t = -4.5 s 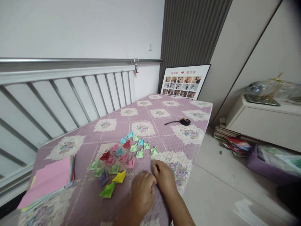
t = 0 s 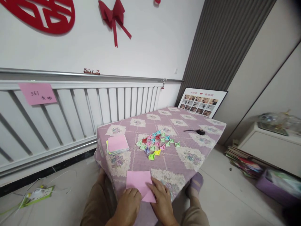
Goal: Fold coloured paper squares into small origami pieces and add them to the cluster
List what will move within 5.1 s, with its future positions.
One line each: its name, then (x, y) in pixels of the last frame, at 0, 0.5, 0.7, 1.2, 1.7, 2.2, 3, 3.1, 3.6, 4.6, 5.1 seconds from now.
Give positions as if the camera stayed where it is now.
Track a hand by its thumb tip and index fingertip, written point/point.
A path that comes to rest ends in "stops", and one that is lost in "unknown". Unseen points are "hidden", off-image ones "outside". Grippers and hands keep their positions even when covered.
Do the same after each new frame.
left hand: (138, 198)/(140, 198) (125, 193)/(129, 191) (127, 187)/(127, 190) (128, 185)/(130, 180) (138, 208)/(140, 183) (138, 209)/(141, 184) (131, 206)/(134, 182) (128, 200)/(131, 181) (132, 187)/(135, 187) (130, 189)/(130, 191) (129, 203)/(134, 191)
right hand: (154, 197)/(147, 183) (152, 196)/(148, 188) (149, 185)/(148, 182) (148, 181)/(150, 184) (149, 179)/(151, 184) (150, 180)/(152, 183) (143, 197)/(141, 183) (144, 196)/(142, 183) (145, 196)/(143, 183) (142, 193)/(139, 189) (145, 198)/(140, 195)

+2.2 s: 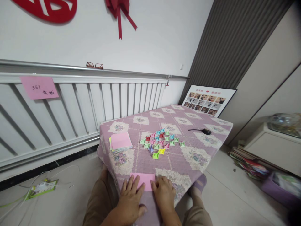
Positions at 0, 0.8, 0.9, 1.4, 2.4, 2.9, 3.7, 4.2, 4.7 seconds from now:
pink paper square: (143, 181) (143, 182) (143, 182) (143, 181) (144, 183) (142, 189) (144, 184) stops
left hand: (143, 210)/(145, 184) (135, 206)/(138, 182) (132, 200)/(135, 180) (136, 187)/(139, 187) (134, 189)/(134, 191) (134, 204)/(138, 191) (136, 185)/(134, 190) (137, 184)/(134, 188) (137, 185)/(134, 187)
right hand: (155, 180)/(156, 184) (147, 197)/(145, 183) (149, 197)/(147, 183) (150, 196)/(148, 183) (146, 193)/(143, 190) (150, 198)/(145, 195) (149, 189)/(148, 194) stops

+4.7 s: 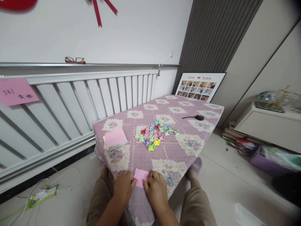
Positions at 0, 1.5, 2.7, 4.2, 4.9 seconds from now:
pink paper square: (141, 178) (141, 178) (148, 188) (141, 184) (142, 184)
left hand: (134, 178)/(132, 181) (134, 183)/(136, 175) (148, 188)/(148, 185) (136, 182)/(137, 182) (135, 184)/(134, 185)
right hand: (146, 180)/(147, 185) (147, 179)/(147, 174) (151, 186)/(151, 188) (145, 190)/(151, 197) (149, 186)/(149, 193)

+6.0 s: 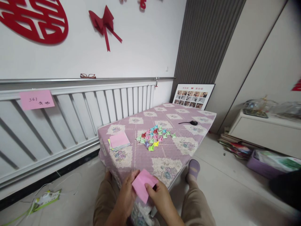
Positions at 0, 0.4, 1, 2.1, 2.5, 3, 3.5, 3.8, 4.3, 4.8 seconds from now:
pink paper square: (144, 185) (146, 185) (150, 175) (148, 175) (147, 175) (148, 175) (150, 173) (148, 175) (150, 173) (143, 171)
left hand: (134, 173)/(140, 173) (142, 182)/(143, 176) (142, 175)/(144, 171) (137, 180)/(136, 183) (137, 178)/(135, 181) (138, 179)/(142, 176) (140, 182)/(145, 178) (133, 180)/(139, 174) (139, 177)/(143, 179) (135, 159)/(137, 157)
right hand: (146, 183)/(144, 182) (152, 179)/(150, 180) (150, 189)/(149, 179) (148, 178)/(150, 183) (148, 177)/(151, 182) (149, 178)/(150, 181) (146, 184)/(144, 180) (147, 184)/(145, 181) (149, 183)/(147, 183) (149, 172)/(149, 177)

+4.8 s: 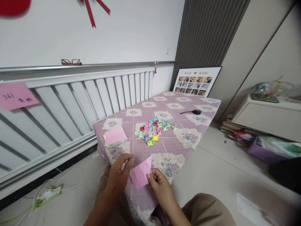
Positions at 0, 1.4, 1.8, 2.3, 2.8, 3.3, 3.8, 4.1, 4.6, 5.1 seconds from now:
pink paper square: (141, 173) (148, 175) (149, 174) (149, 174) (149, 174) (151, 172) (150, 175) stops
left hand: (130, 162)/(133, 159) (141, 185)/(143, 182) (138, 177)/(137, 179) (138, 175)/(136, 178) (137, 174)/(135, 177) (147, 187)/(151, 179) (141, 203)/(146, 178) (135, 199)/(138, 176) (141, 179)/(142, 173) (146, 178)/(146, 173)
right hand: (148, 174)/(148, 179) (151, 185)/(150, 185) (152, 179)/(153, 182) (152, 178)/(153, 183) (152, 178)/(154, 182) (153, 178)/(154, 181) (156, 182)/(156, 179) (158, 182)/(160, 170) (157, 182)/(156, 178) (156, 183)/(155, 185)

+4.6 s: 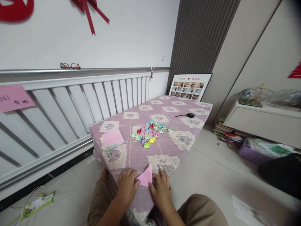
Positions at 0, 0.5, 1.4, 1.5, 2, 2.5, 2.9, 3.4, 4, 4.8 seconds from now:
pink paper square: (146, 176) (147, 178) (150, 178) (149, 179) (146, 182) (147, 192) (146, 191) (145, 183) (148, 186) (143, 186)
left hand: (137, 181)/(138, 174) (142, 180)/(142, 175) (146, 181)/(146, 179) (147, 183)/(148, 184) (143, 185)/(144, 185) (143, 191)/(146, 187) (145, 190)/(147, 181) unknown
right hand: (153, 183)/(152, 179) (152, 184)/(151, 186) (149, 184)/(146, 182) (148, 185)/(145, 182) (164, 178)/(162, 178) (158, 191)/(155, 193) (152, 191)/(151, 196) (152, 185)/(151, 191) (153, 183)/(151, 179) (150, 182)/(146, 180)

